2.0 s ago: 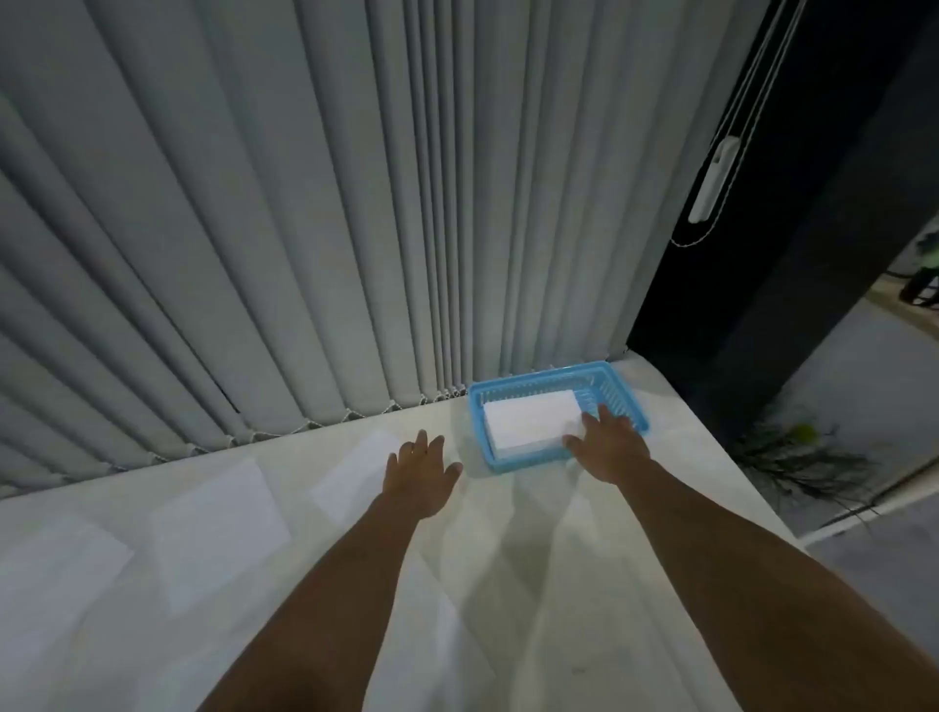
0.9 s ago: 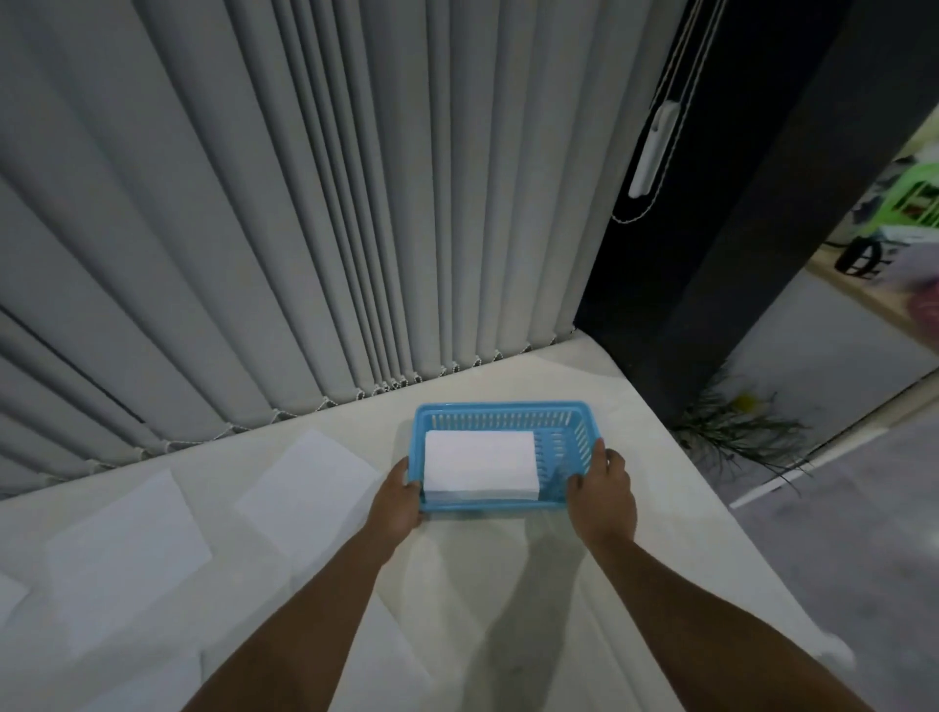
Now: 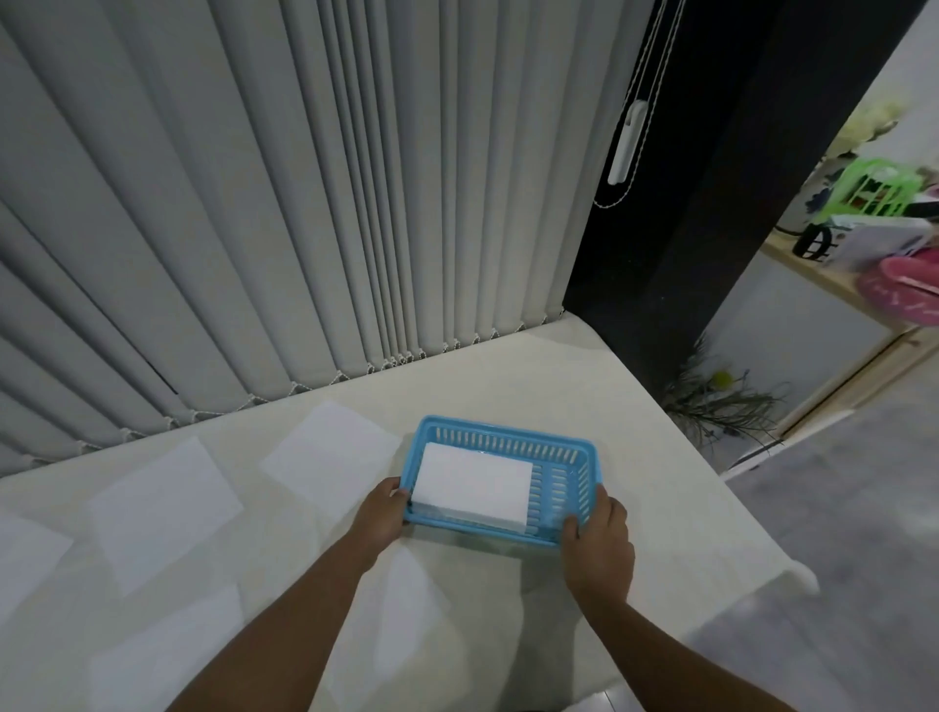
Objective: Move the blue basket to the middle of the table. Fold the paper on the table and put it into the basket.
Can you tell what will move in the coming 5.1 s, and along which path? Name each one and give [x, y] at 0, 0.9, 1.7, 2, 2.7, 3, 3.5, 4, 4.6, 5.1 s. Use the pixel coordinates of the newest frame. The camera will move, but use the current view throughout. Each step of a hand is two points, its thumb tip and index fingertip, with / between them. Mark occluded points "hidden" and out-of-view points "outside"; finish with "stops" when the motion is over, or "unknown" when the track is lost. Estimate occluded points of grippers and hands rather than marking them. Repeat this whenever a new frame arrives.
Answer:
white paper sheet: [389, 617] [389, 617] [389, 617] [371, 601] [381, 624] [383, 629] [384, 624] [368, 618] [307, 548] [385, 466]
left hand: [403, 490]/[411, 485] [306, 565]/[299, 545] [298, 588]/[287, 559] [282, 583]/[286, 578] [311, 628]/[316, 615] [309, 627]/[313, 611] [325, 617]/[323, 601] [349, 600]/[335, 611] [289, 562]/[295, 567] [311, 478]/[313, 474]
right hand: [571, 515]/[598, 490] [445, 497]/[439, 477] [368, 534]/[351, 516] [362, 524]/[349, 528] [395, 630]/[399, 616] [390, 611]/[407, 587] [394, 608]/[419, 581] [395, 601]/[402, 568] [333, 561]/[333, 567] [425, 493]/[431, 517]

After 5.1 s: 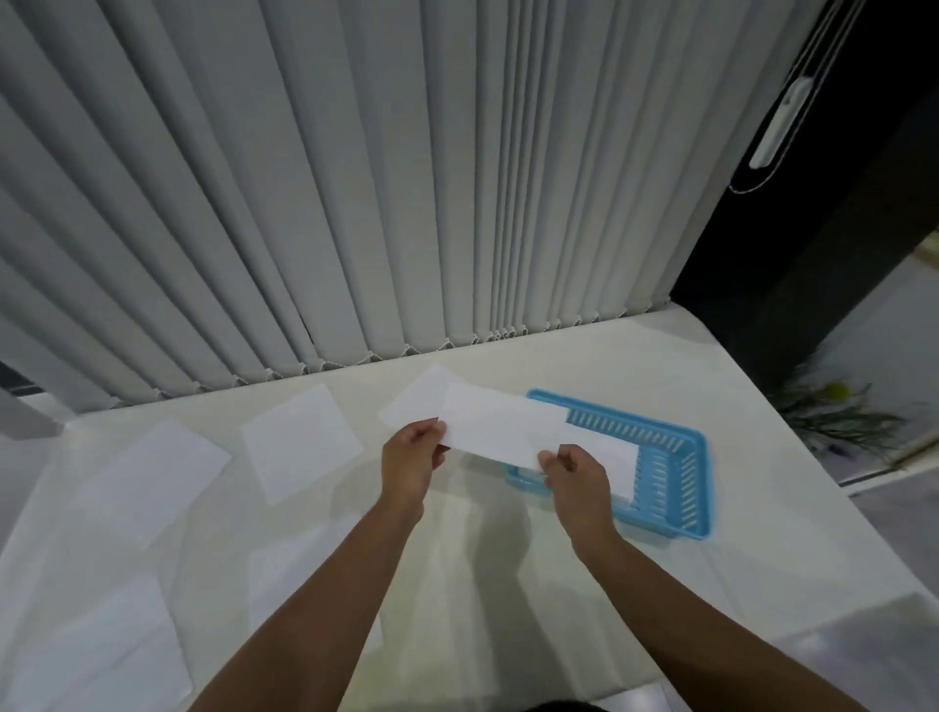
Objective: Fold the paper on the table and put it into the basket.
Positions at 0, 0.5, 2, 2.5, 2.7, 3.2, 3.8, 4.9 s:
white paper sheet: [503, 426] [590, 431] [580, 456] stops
left hand: [442, 426]/[443, 423] [536, 421]/[536, 424] [520, 436]/[521, 427] [535, 450]/[538, 426] [537, 448]/[538, 424] [539, 448]/[539, 420] [553, 452]/[540, 418] [408, 406]/[394, 385]
right hand: [545, 454]/[549, 477] [642, 457]/[639, 462] [631, 472]/[639, 472] [611, 481]/[625, 448] [608, 486]/[624, 448] [617, 481]/[619, 448] [612, 474]/[618, 439] [438, 386]/[432, 364]

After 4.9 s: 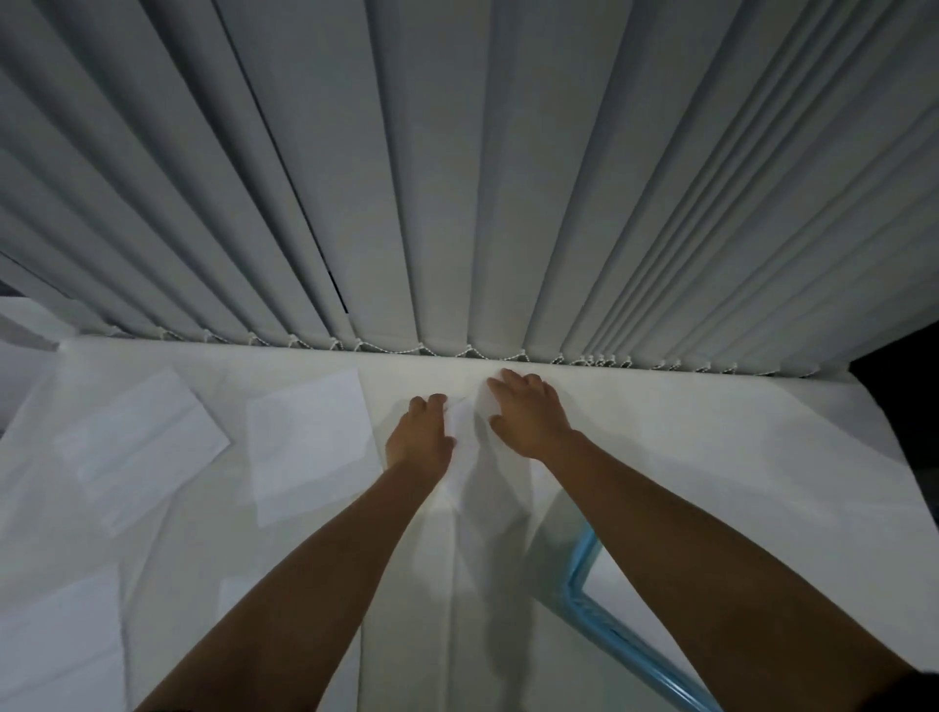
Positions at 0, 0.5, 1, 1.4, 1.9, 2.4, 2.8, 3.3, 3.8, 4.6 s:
white paper sheet: [481, 448] [501, 468] [514, 484] [507, 484] [520, 479] [561, 484] [625, 534] [721, 583] [683, 610] [669, 602]
left hand: [451, 435]/[440, 399] [461, 443]/[458, 431] [490, 487]/[491, 479] [459, 470]/[471, 461] [481, 467]/[479, 455] [539, 471]/[539, 471] [588, 507]/[593, 519] [637, 556]/[642, 576] [586, 548]/[596, 534] [580, 547]/[597, 528]
right hand: [495, 417]/[493, 380] [515, 409]/[507, 407] [570, 464]/[539, 454] [546, 455]/[521, 425] [580, 457]/[562, 437] [562, 512]/[544, 538] [647, 574]/[647, 567] [778, 650]/[779, 664] [764, 664]/[776, 691] [748, 654]/[740, 663]

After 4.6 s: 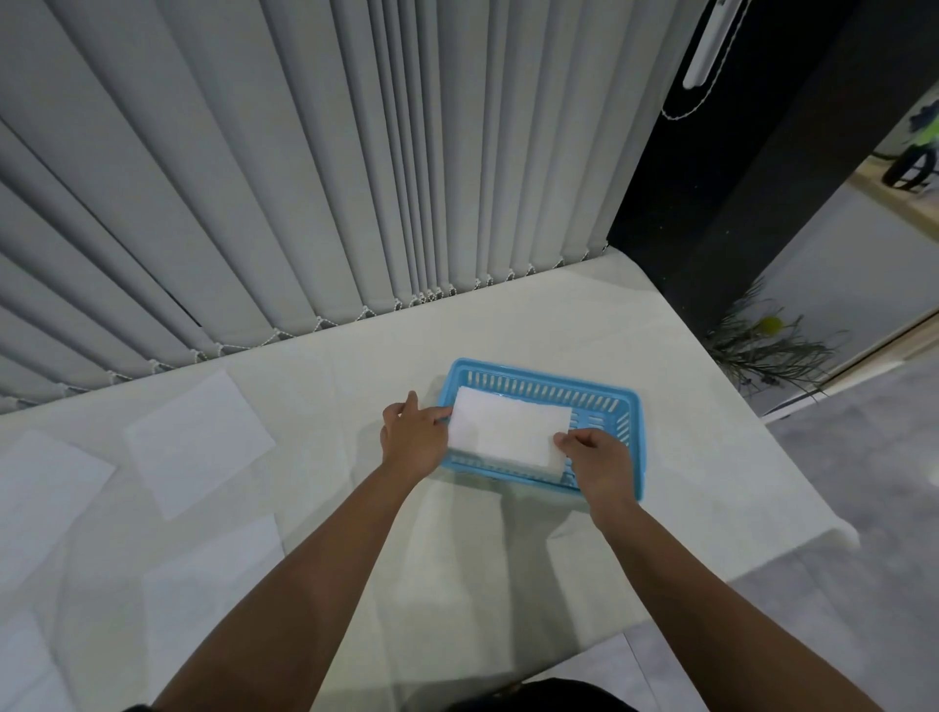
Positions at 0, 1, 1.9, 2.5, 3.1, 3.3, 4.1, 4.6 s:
blue plastic basket: [540, 429] [540, 429] [540, 429] [540, 429] [540, 429] [540, 429] [532, 431] [441, 437]
white paper sheet: [509, 429] [508, 427] [505, 427] [504, 427] [384, 456] stops
left hand: [432, 415]/[449, 404] [434, 439]/[442, 422] [442, 448]/[447, 423] [440, 446]/[444, 443] [490, 429]/[472, 388] [491, 432]/[467, 385] [424, 415]/[437, 423] [316, 434]/[333, 435]
right hand: [560, 433]/[560, 443] [546, 469]/[571, 433] [540, 469]/[557, 431] [531, 466]/[539, 425] [522, 444]/[540, 403] [522, 445]/[539, 403] [595, 440]/[629, 410] [505, 441]/[540, 406]

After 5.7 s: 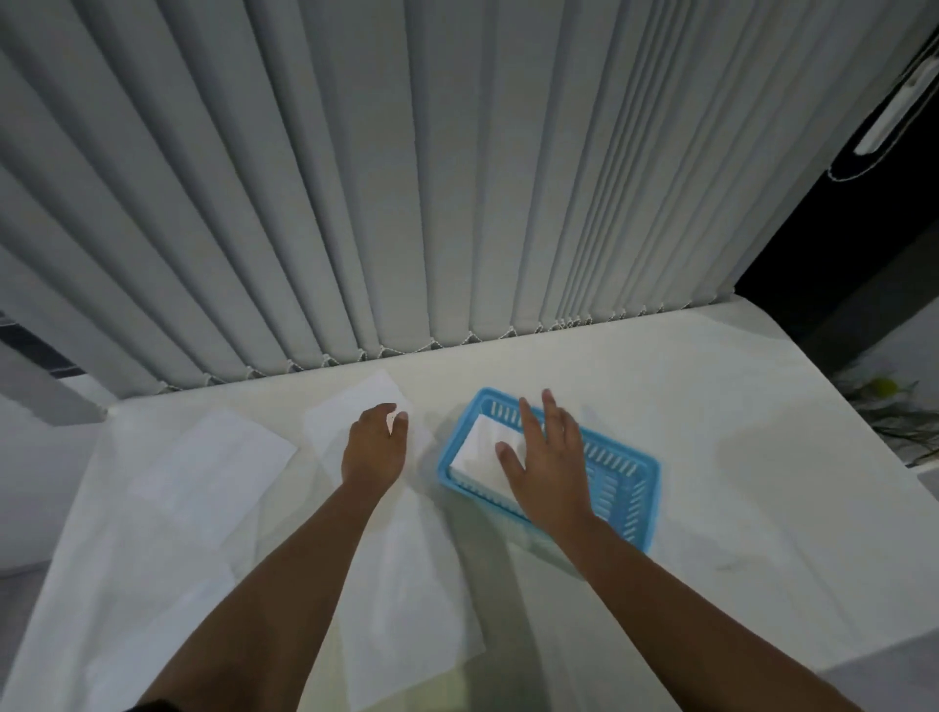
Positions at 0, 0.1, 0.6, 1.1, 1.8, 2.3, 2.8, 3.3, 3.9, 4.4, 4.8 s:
white paper sheet: [364, 430] [364, 430] [364, 430] [373, 439] [381, 447] [381, 446] [380, 420] [416, 422] [498, 414] [519, 465] [521, 466]
left hand: [399, 412]/[393, 406] [374, 417]/[366, 405] [322, 417]/[320, 399] [320, 412]/[323, 402] [354, 430]/[354, 419] [350, 433]/[348, 433] [355, 422]/[345, 409] [401, 417]/[406, 417] [438, 394]/[441, 394] [443, 430]/[458, 431] [450, 426]/[464, 428]
right hand: [504, 443]/[524, 412] [467, 428]/[484, 395] [370, 397]/[370, 370] [376, 390]/[370, 386] [399, 423]/[383, 414] [411, 406]/[399, 395] [386, 440]/[382, 473] [454, 432]/[453, 443] [519, 453]/[519, 452] [566, 489]/[569, 505] [569, 487]/[572, 501]

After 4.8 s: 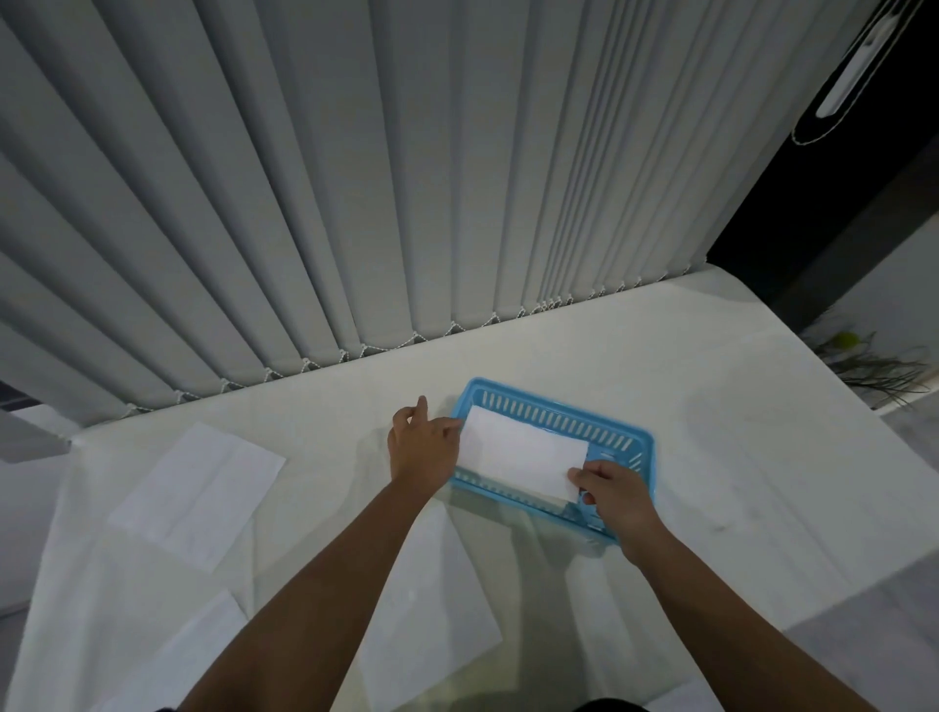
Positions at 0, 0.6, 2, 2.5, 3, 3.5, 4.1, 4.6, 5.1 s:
white paper sheet: [425, 609] [425, 609] [425, 609] [425, 609] [425, 609] [409, 592] [405, 608] [420, 599] [406, 562]
left hand: [445, 421]/[459, 421] [436, 428]/[459, 423] [499, 453]/[488, 409] [472, 442]/[455, 399] [375, 549]/[362, 510] [342, 552]/[353, 545] [356, 581]/[362, 586] [383, 583]/[382, 562] [375, 562]/[374, 557]
right hand: [570, 470]/[576, 484] [565, 469]/[567, 481] [530, 478]/[550, 431] [526, 472]/[544, 426] [426, 520]/[406, 500] [418, 517]/[411, 513] [407, 603]/[424, 600] [444, 613]/[461, 588] [446, 574]/[440, 546]

